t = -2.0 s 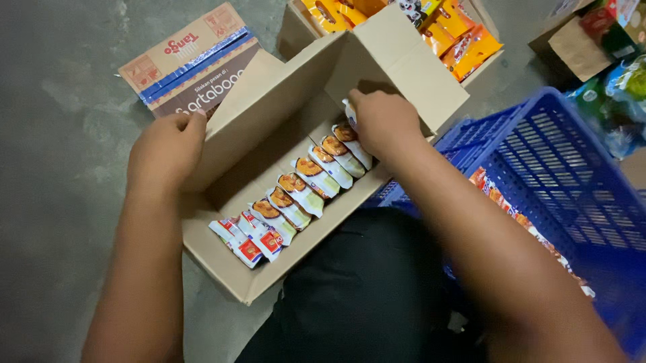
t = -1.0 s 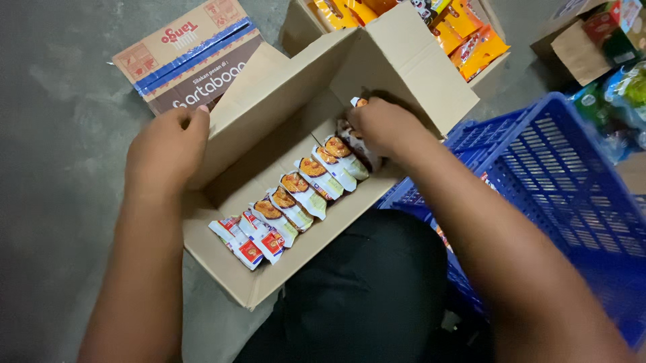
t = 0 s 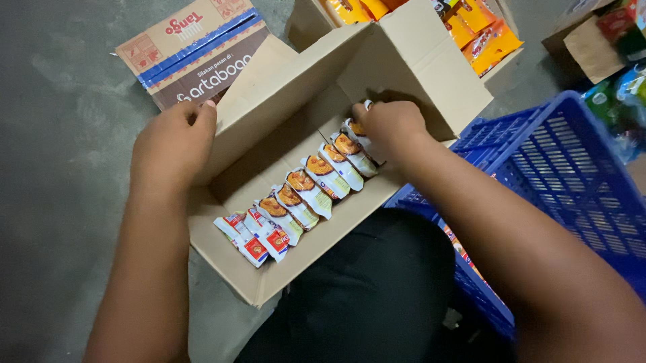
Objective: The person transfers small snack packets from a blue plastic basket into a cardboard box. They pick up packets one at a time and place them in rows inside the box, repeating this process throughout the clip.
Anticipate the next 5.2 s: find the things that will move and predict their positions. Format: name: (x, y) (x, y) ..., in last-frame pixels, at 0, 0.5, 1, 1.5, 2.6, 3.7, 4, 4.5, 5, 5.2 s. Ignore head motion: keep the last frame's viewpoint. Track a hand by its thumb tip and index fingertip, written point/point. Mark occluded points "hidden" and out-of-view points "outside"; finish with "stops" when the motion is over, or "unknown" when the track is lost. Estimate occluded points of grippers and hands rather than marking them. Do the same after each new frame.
open cardboard box: (321, 148) (321, 150) (325, 157) (327, 158) (332, 157) (294, 149) (305, 151) stops
Sedaap noodle packet: (373, 123) (375, 132) (388, 150) (384, 156) (389, 135) stops
left hand: (209, 110)/(211, 129) (205, 111)/(207, 127) (212, 108)/(213, 132) (212, 109)/(213, 131) (215, 109)/(215, 127) (217, 103)/(216, 108) (385, 189)/(400, 182) (468, 224)/(453, 202) (452, 209)/(455, 180) (457, 215)/(466, 176)
right hand: (377, 143)/(367, 115) (352, 129)/(360, 128) (351, 142)/(348, 137) (361, 150)/(364, 145) (346, 201)/(317, 171) (542, 325)/(528, 311) (566, 362)/(548, 342) (569, 342)/(563, 332) stops

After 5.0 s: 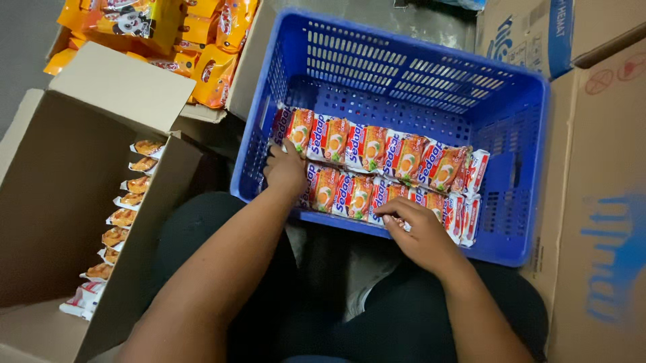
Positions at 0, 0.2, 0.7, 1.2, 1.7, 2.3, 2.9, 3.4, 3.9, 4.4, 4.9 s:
open cardboard box: (86, 207) (86, 207) (86, 207) (86, 207) (86, 207) (95, 194) (98, 200) (103, 197) (116, 189) (92, 220) (103, 211)
Sedaap noodle packet: (283, 173) (281, 169) (326, 149) (380, 256) (230, 262) (20, 271) (31, 287) (65, 289) stops
left hand: (304, 163)/(282, 139) (297, 167)/(273, 132) (330, 180)/(307, 118) (367, 290)/(380, 219) outside outside outside outside outside outside (312, 220)/(316, 207)
right hand: (386, 216)/(374, 215) (385, 216)/(374, 214) (400, 214)/(391, 208) (391, 246)/(398, 209) (280, 252)/(292, 208) (30, 272)/(36, 239) (32, 305)/(48, 283) (70, 297)/(69, 281) outside (243, 240)/(240, 234) (397, 223)/(389, 215)

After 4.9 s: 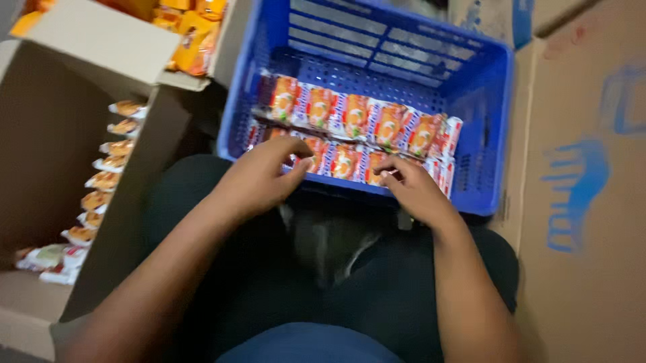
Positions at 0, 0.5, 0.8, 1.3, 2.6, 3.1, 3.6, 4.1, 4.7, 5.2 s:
open cardboard box: (76, 176) (76, 176) (76, 176) (76, 176) (91, 170) (255, 111) (278, 107) (335, 111) (308, 106) (94, 185)
Sedaap noodle packet: (315, 107) (315, 107) (309, 107) (315, 103) (160, 198) (179, 155) (196, 147) (246, 147) (72, 235) (72, 235)
left hand: (305, 163)/(307, 154) (331, 133)/(320, 140) (308, 123)/(295, 136) (324, 118)/(316, 133) outside (64, 140)/(81, 142) (78, 122)/(99, 127) (144, 94)/(161, 103) (115, 109)/(129, 114) outside
right hand: (383, 175)/(375, 169) (386, 174)/(380, 168) (382, 171)/(374, 166) (382, 164)/(376, 157) (160, 204)/(154, 151) (157, 179)/(144, 140) (185, 172)/(182, 150) (199, 170)/(225, 140) (176, 171)/(172, 151) (265, 201)/(257, 203)

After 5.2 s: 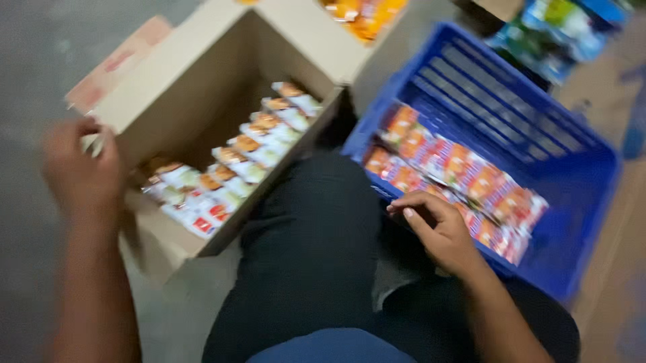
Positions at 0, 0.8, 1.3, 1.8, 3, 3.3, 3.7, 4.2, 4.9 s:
open cardboard box: (217, 131) (237, 119) (237, 119) (237, 119) (246, 101) (251, 104) (255, 107) (257, 107) (230, 112)
Sedaap noodle packet: (451, 164) (451, 164) (466, 161) (515, 192) (161, 115) (162, 130) (176, 144) (181, 148) (186, 150)
left hand: (107, 129)/(105, 130) (466, 171)/(447, 166) (459, 171)/(446, 160) (508, 179)/(515, 166) (79, 113)/(97, 124) (78, 113)/(89, 123) (78, 111)/(87, 120) (80, 111)/(86, 124) (86, 119)/(86, 121)
right hand: (408, 211)/(396, 209) (502, 227)/(496, 226) (511, 222)/(503, 219) (553, 202)/(547, 185) (168, 117)/(168, 93) (164, 134)/(170, 116) (175, 150)/(170, 132) (201, 162)/(182, 146) (371, 178)/(360, 168)

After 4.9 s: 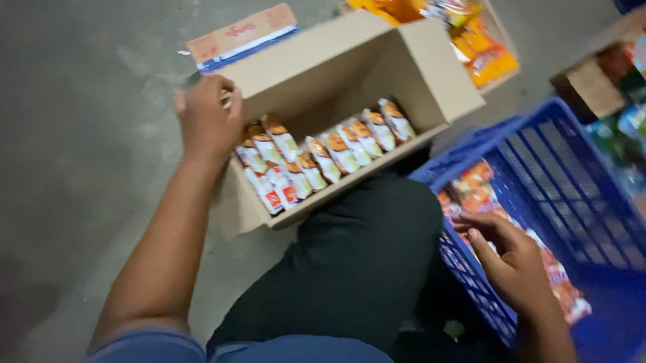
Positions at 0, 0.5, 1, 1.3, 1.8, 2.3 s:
open cardboard box: (328, 116) (301, 108) stops
Sedaap noodle packet: (470, 179) (470, 179) (470, 179) (469, 168) (524, 215) (557, 295)
left hand: (236, 92)/(235, 93) (490, 216)/(496, 210) (502, 206)/(491, 191) (478, 198)/(479, 159) (517, 232)/(536, 209) (544, 311)/(602, 303)
right hand: (468, 234)/(458, 220) (539, 301)/(535, 290) (545, 294)/(540, 282) (546, 287)/(535, 274) (549, 282)/(544, 270) (599, 307)/(602, 289)

